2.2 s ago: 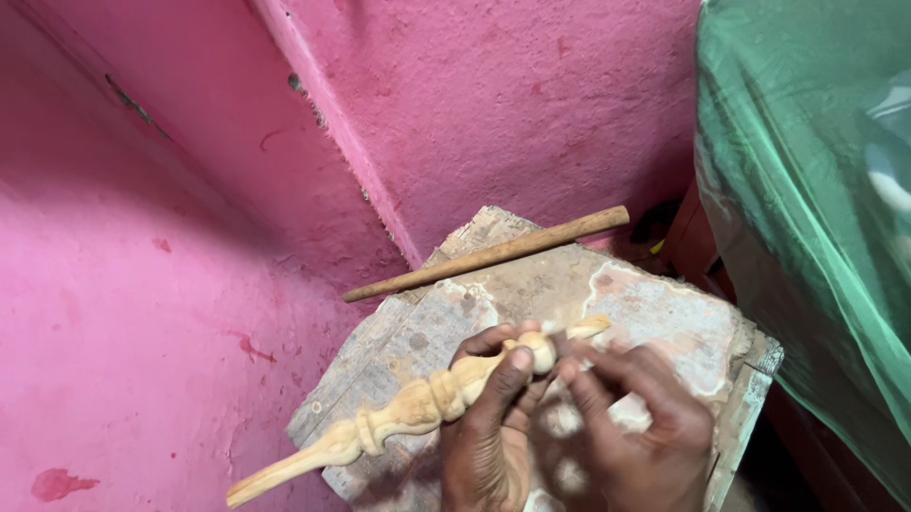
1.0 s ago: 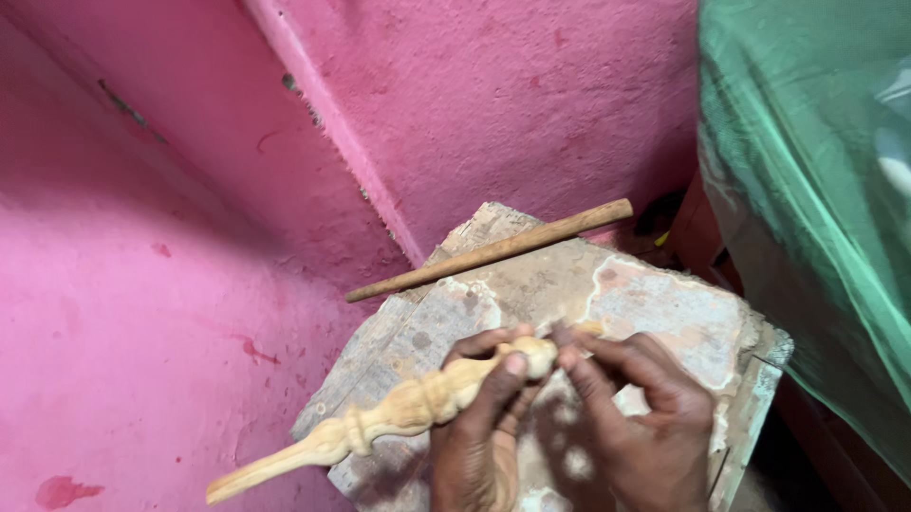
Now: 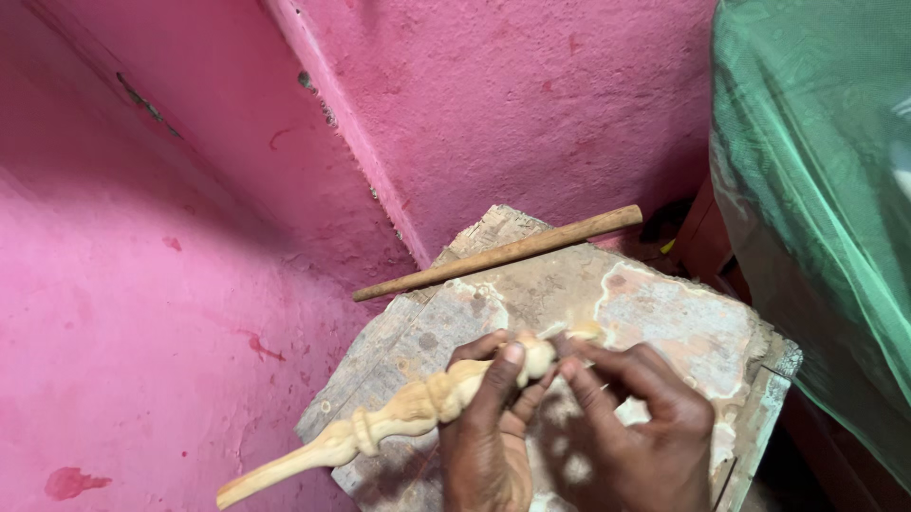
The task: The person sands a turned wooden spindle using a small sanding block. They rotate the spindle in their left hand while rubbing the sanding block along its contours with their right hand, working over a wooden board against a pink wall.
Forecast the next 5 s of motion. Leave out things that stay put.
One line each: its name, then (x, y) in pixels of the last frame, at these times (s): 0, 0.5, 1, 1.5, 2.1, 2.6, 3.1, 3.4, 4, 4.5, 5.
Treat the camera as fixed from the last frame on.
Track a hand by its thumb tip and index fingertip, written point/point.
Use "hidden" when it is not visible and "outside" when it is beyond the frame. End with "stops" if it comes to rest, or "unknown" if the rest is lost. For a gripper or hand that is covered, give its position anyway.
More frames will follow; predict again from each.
turned wooden spindle: (416, 408) (428, 400) (414, 407) (426, 399) (435, 400) (436, 399) (423, 399) (425, 396) (430, 393) (428, 398) (434, 390)
small brown sanding block: (562, 348) (587, 335) (546, 356) (580, 330) (584, 326) (578, 341) (565, 346) (563, 347) (576, 340) (577, 344) (588, 334)
left hand: (511, 352)/(503, 337) (534, 359)/(515, 334) (498, 357)/(491, 342) (531, 361)/(516, 338) (543, 366)/(521, 330) (536, 361)/(522, 333) (523, 357)/(512, 329) (527, 355)/(513, 330) (535, 359)/(518, 329) (538, 368)/(518, 336) (542, 368)/(524, 336)
right hand: (544, 400)/(547, 346) (586, 366)/(591, 341) (556, 380)/(563, 346) (578, 366)/(587, 337) (587, 360)/(592, 334) (583, 364)/(594, 331) (555, 382)/(552, 353) (573, 370)/(581, 340) (582, 365)/(589, 332) (581, 369)/(586, 339) (589, 362)/(596, 337)

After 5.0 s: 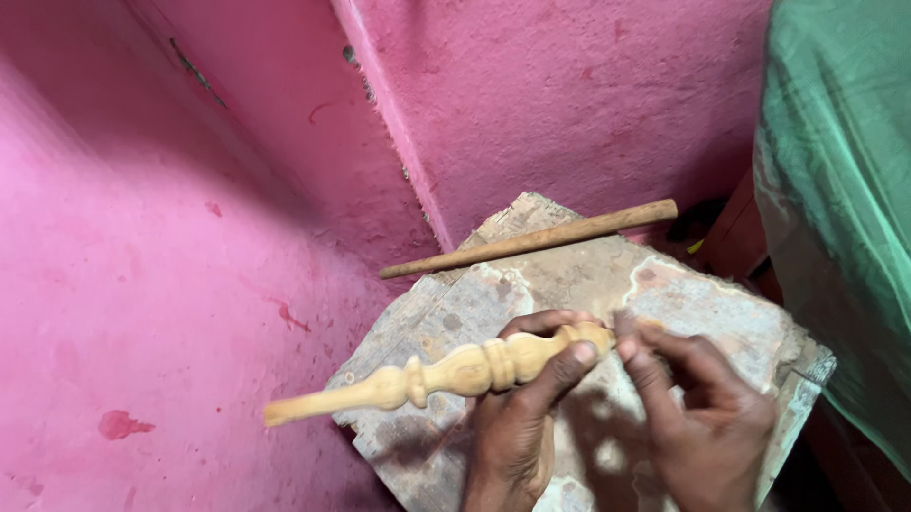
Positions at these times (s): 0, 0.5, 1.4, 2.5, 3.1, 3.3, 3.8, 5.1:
turned wooden spindle: (468, 370) (453, 372) (464, 371) (452, 378) (463, 377) (457, 380) (454, 376) (465, 379)
small brown sanding block: (625, 326) (596, 340) (627, 325) (601, 342) (627, 328) (614, 323) (598, 339) (630, 320)
left hand: (579, 355)/(560, 323) (561, 350)/(544, 323) (573, 359)/(555, 327) (552, 339)/(539, 324) (567, 351)/(545, 319) (572, 352)/(549, 315) (555, 347)/(535, 321) (578, 352)/(551, 328)
right hand: (625, 353)/(633, 329) (605, 359)/(615, 336) (623, 354)/(631, 332) (613, 362)/(629, 333) (622, 353)/(627, 328) (616, 357)/(620, 331) (604, 356)/(616, 329) (625, 355)/(634, 333)

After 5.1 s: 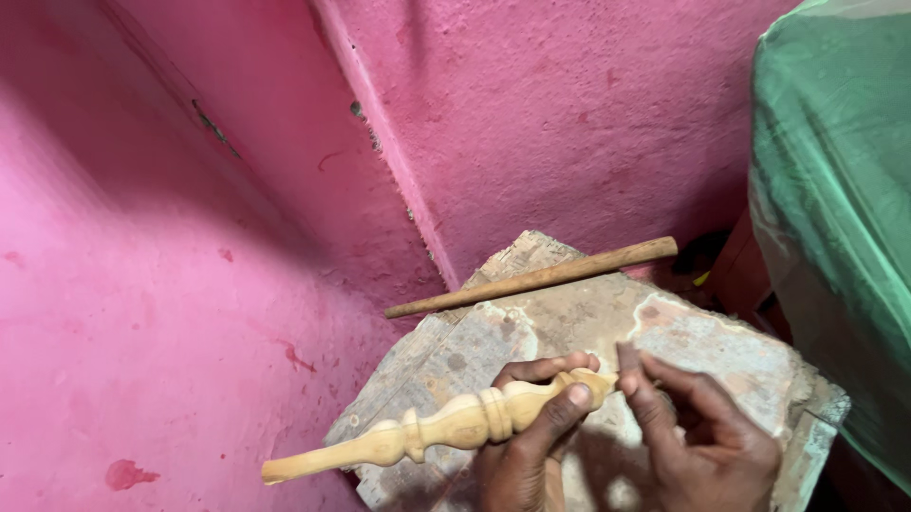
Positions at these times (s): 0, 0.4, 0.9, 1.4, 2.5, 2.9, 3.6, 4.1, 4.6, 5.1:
turned wooden spindle: (464, 421) (450, 425) (459, 426) (459, 419) (452, 420) (471, 417) (475, 421) (445, 415) (452, 414) (456, 409)
small brown sanding block: (628, 358) (588, 390) (617, 365) (600, 388) (602, 380) (619, 366) (614, 371) (586, 388) (607, 364) (580, 381)
left hand: (575, 393)/(548, 367) (545, 385)/(527, 365) (573, 402)/(556, 368) (560, 397)/(544, 362) (568, 411)/(554, 372) (583, 416)/(568, 377) (583, 427)/(568, 391) (559, 402)/(538, 379) (555, 397)/(538, 375) (533, 375)/(523, 359)
right hand: (624, 394)/(632, 371) (595, 407)/(608, 375) (613, 400)/(619, 377) (611, 406)/(620, 376) (610, 399)/(611, 378) (613, 394)/(621, 373) (613, 395)/(619, 375) (598, 406)/(601, 374) (608, 400)/(614, 373) (593, 405)/(605, 373)

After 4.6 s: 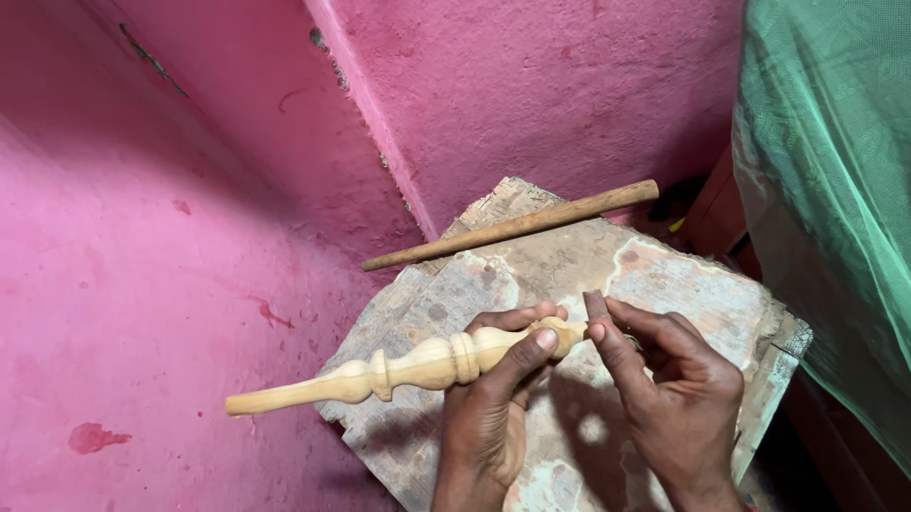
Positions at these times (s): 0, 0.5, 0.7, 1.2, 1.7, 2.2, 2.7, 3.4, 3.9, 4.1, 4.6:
turned wooden spindle: (434, 363) (438, 358) (439, 356) (440, 361) (437, 355) (434, 361) (433, 348) (431, 348) (424, 360) (431, 352) (416, 358)
small brown sanding block: (595, 307) (567, 325) (597, 302) (570, 326) (591, 304) (562, 328) (570, 311) (573, 315) (548, 346) (574, 325) (550, 340)
left hand: (541, 342)/(523, 320) (519, 321)/(508, 305) (534, 325)/(522, 306) (521, 319)/(513, 306) (513, 326)/(504, 309) (518, 323)/(506, 310) (532, 330)/(523, 316) (524, 327)/(514, 316) (509, 324)/(503, 314) (525, 333)/(516, 320) (505, 326)/(497, 311)
right hand: (596, 343)/(602, 316) (580, 348)/(593, 316) (588, 326)/(600, 293) (581, 344)/(595, 325) (589, 334)/(601, 309) (571, 351)/(578, 322) (573, 345)/(576, 327) (571, 355)/(582, 326) (560, 362)/(570, 334) (568, 353)/(576, 338) (560, 370)/(572, 336)

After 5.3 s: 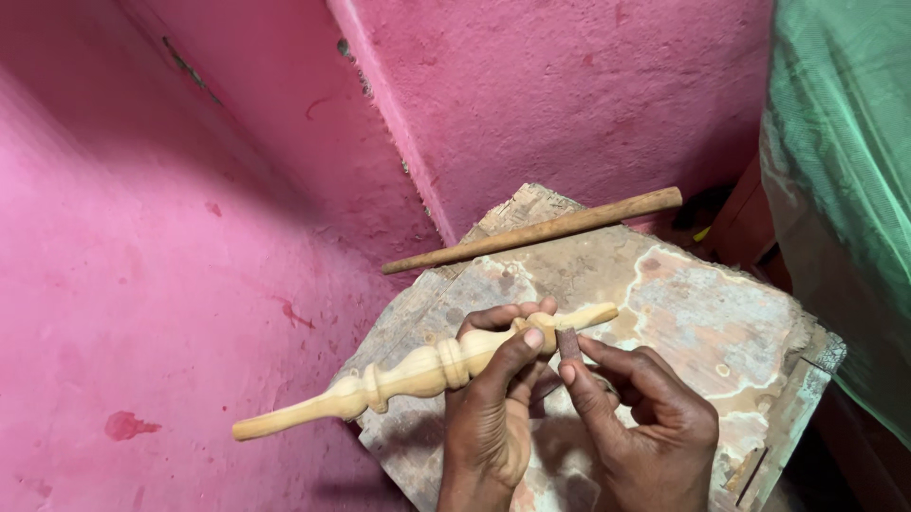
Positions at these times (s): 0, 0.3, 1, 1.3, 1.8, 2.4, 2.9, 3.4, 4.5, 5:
turned wooden spindle: (427, 368) (430, 365) (432, 357) (423, 365) (441, 370) (432, 357) (441, 350) (434, 355) (443, 356) (442, 351)
small brown sanding block: (568, 346) (568, 342) (574, 337) (566, 349) (593, 326) (582, 329) (595, 320) (581, 327) (598, 317) (592, 328)
left hand: (540, 338)/(518, 313) (532, 339)/(509, 315) (533, 335)/(515, 316) (529, 330)/(512, 315) (555, 346)/(527, 317) (541, 338)/(515, 322) (547, 340)/(518, 324) (550, 339)/(519, 324) (568, 354)/(532, 327) (559, 352)/(524, 322)
right hand: (581, 360)/(587, 336) (575, 364)/(585, 332) (581, 356)/(589, 331) (576, 370)/(584, 336) (592, 361)/(597, 330) (584, 350)/(589, 322) (594, 347)/(601, 320) stops

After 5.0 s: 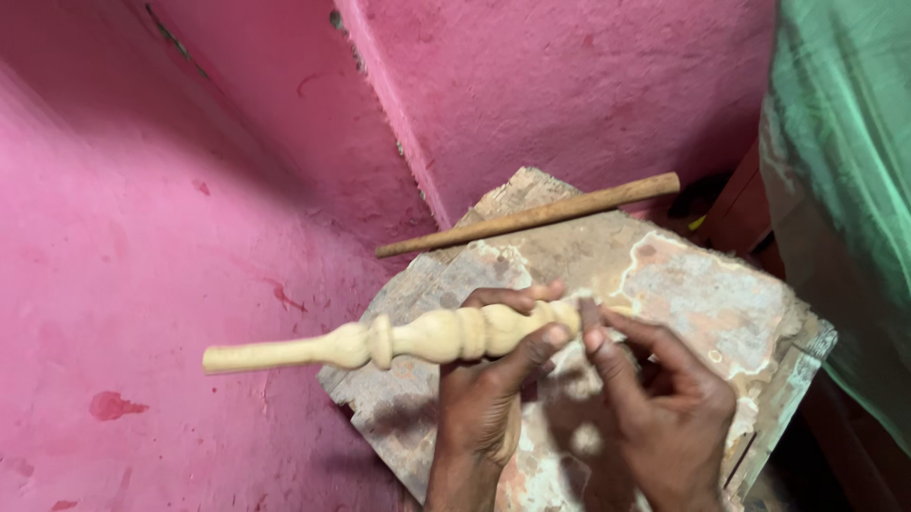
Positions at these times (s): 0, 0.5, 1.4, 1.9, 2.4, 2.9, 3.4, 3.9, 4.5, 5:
turned wooden spindle: (437, 336) (429, 337) (444, 326) (440, 334) (441, 336) (441, 341) (449, 354) (431, 348) (437, 356) (433, 347)
small brown sanding block: (589, 314) (585, 311) (632, 302) (570, 333) (596, 302) (584, 321) (610, 298) (586, 319) (637, 291) (594, 316)
left hand: (556, 337)/(521, 307) (553, 337)/(520, 309) (505, 303)/(509, 301) (513, 311)/(500, 303) (551, 318)/(532, 313) (545, 317)/(518, 303) (577, 355)/(547, 321) (557, 341)/(524, 311) (561, 371)/(523, 332) (541, 347)/(506, 314)
right hand: (597, 336)/(600, 311) (590, 334)/(593, 313) (643, 324)/(651, 305) (580, 357)/(587, 337) (591, 338)/(600, 311) (592, 335)/(607, 301) (600, 329)/(613, 296) (596, 337)/(605, 305) (652, 314)/(649, 297) (601, 342)/(611, 317)

